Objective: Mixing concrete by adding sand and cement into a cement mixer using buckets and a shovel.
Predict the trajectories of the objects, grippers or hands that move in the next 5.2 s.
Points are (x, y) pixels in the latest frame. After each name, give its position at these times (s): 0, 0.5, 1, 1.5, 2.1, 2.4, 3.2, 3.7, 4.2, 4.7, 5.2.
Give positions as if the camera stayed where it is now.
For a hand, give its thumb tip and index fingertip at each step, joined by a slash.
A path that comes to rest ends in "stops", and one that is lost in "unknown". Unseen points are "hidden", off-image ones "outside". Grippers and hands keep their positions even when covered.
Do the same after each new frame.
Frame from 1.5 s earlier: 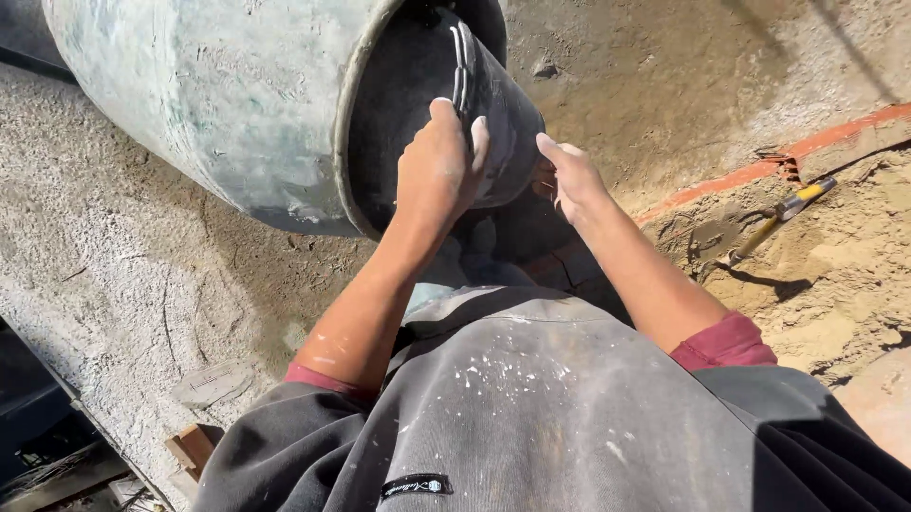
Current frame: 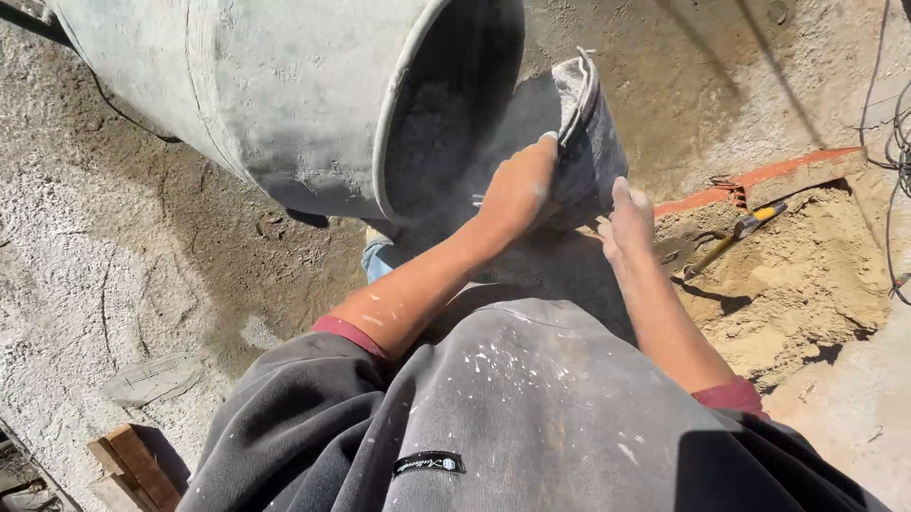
cement-dusted black bucket: (558, 149) (490, 135) (499, 112) (544, 108) (487, 101) (544, 132) (532, 122) (565, 152) (521, 259) (428, 250) (322, 271)
left hand: (557, 166)/(551, 152) (555, 210)/(556, 164) (491, 138)/(482, 121) (511, 159)/(506, 135) (469, 161)/(464, 145) (498, 204)/(491, 174) (496, 204)/(507, 140) (545, 275)/(570, 238) (527, 276)/(527, 265) (408, 268)/(398, 261) (287, 293)/(269, 295)
right hand: (627, 187)/(617, 192) (519, 228)/(525, 198) (566, 164)/(568, 159) (615, 166)/(622, 156) (575, 146)/(585, 132) (606, 187)/(610, 172) (632, 207)/(615, 178) (604, 240)/(588, 220) (518, 379)/(515, 377) (553, 360)/(546, 366) (559, 339)/(557, 353)

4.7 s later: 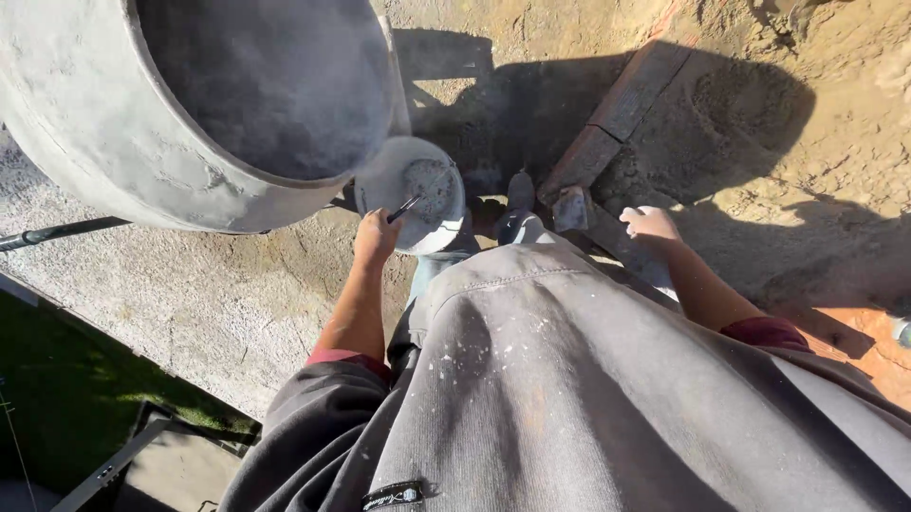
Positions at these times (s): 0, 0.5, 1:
cement-dusted black bucket: (410, 195) (357, 265) (342, 343)
left hand: (402, 221)/(392, 221) (339, 296)/(333, 305) (309, 362)/(316, 370)
right hand: (626, 214)/(627, 224) (609, 190)/(622, 205) (609, 206)/(608, 213)

